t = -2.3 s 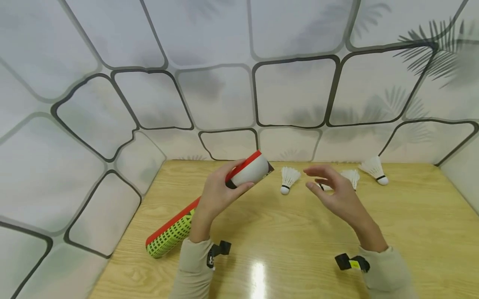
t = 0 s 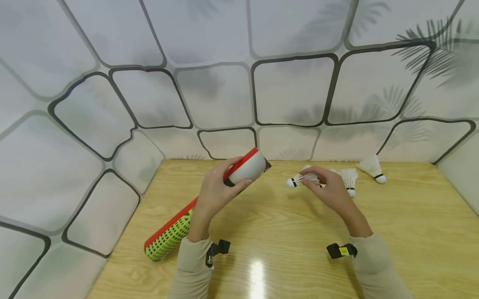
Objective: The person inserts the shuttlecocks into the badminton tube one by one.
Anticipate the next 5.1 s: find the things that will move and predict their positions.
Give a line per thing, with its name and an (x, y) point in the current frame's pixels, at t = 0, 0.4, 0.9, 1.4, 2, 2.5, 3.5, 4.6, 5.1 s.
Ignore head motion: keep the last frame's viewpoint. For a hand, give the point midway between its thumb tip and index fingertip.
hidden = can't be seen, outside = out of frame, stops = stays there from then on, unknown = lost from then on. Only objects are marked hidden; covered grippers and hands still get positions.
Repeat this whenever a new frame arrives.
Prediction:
red, white and green badminton tube: (207, 204) (214, 203) (223, 203) (231, 202) (236, 204) stops
white shuttlecock: (302, 178) (312, 172) (323, 169) (328, 167) (321, 168) (314, 173) (311, 173) hidden hidden
left hand: (247, 169) (255, 172) (266, 176) (273, 180) (280, 184) (282, 186) (285, 188) (285, 188) (281, 186)
right hand: (301, 178) (313, 173) (325, 171) (332, 169) (324, 173) (313, 178) (308, 177) (302, 176) (320, 170)

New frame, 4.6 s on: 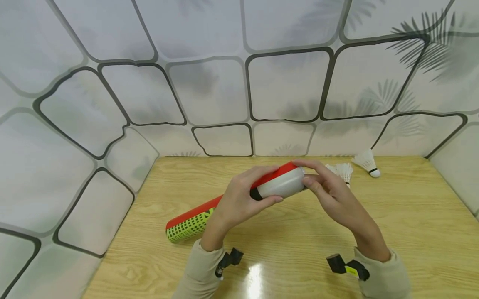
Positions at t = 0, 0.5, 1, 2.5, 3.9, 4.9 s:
red, white and green badminton tube: (234, 203) (232, 200) (225, 200) (213, 201) (221, 201) (230, 202)
white shuttlecock: (331, 173) (331, 173) (331, 173) (316, 181) (324, 167) (316, 167)
left hand: (281, 185) (277, 183) (269, 178) (259, 173) (267, 176) (276, 182)
right hand: (298, 172) (316, 166) (334, 161) (317, 178) (325, 166) (316, 169)

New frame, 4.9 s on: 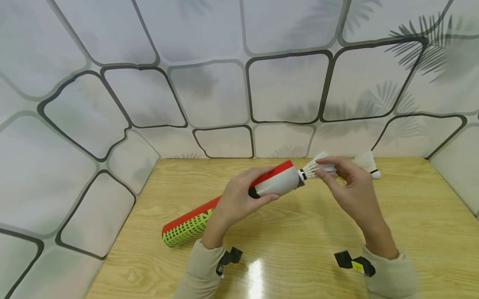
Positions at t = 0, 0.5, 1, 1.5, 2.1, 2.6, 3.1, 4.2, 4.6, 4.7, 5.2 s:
white shuttlecock: (349, 175) (349, 175) (349, 175) (349, 175) (349, 175) (349, 175) (349, 175) (349, 175) (349, 175) (351, 175) (358, 183)
right hand: (316, 170) (308, 172) (303, 175) (303, 174) (299, 174) (298, 174) (318, 168) (353, 165) (352, 170) (350, 173) (347, 178)

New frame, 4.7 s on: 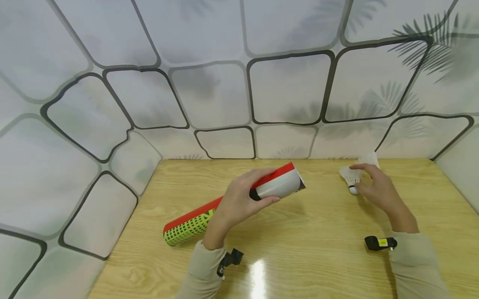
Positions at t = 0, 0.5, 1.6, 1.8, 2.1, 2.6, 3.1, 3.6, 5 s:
white shuttlecock: (351, 179) (357, 187) (359, 178) (356, 175) (355, 173) (353, 171) (344, 170) (329, 171) (317, 175)
right hand: (353, 174) (350, 180) (352, 175) (352, 174) (352, 172) (350, 171) (341, 173) (326, 175) (308, 177)

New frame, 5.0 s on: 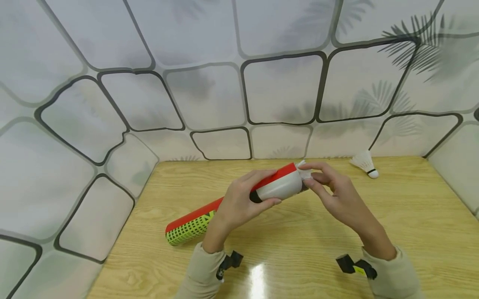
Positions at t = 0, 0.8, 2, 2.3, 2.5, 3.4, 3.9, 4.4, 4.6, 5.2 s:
white shuttlecock: (365, 164) (365, 164) (365, 164) (365, 164) (365, 164) (365, 164) (376, 171) (391, 180) (388, 183) (433, 193)
right hand: (302, 176) (302, 177) (322, 173) (339, 168) (348, 167) (366, 169) (367, 170) (372, 168) (369, 168) (358, 166)

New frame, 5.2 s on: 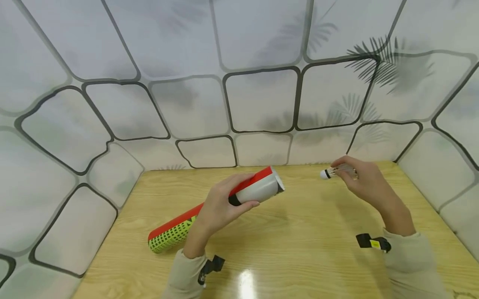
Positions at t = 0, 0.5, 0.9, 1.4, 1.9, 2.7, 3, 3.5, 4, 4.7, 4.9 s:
white shuttlecock: (337, 171) (331, 166) (320, 167) (302, 166) (284, 168) (278, 172) (278, 173) (278, 174) (276, 177) hidden hidden
right hand: (333, 170) (330, 167) (327, 171) (314, 172) (294, 179) (283, 183) (283, 183) (283, 182) stops

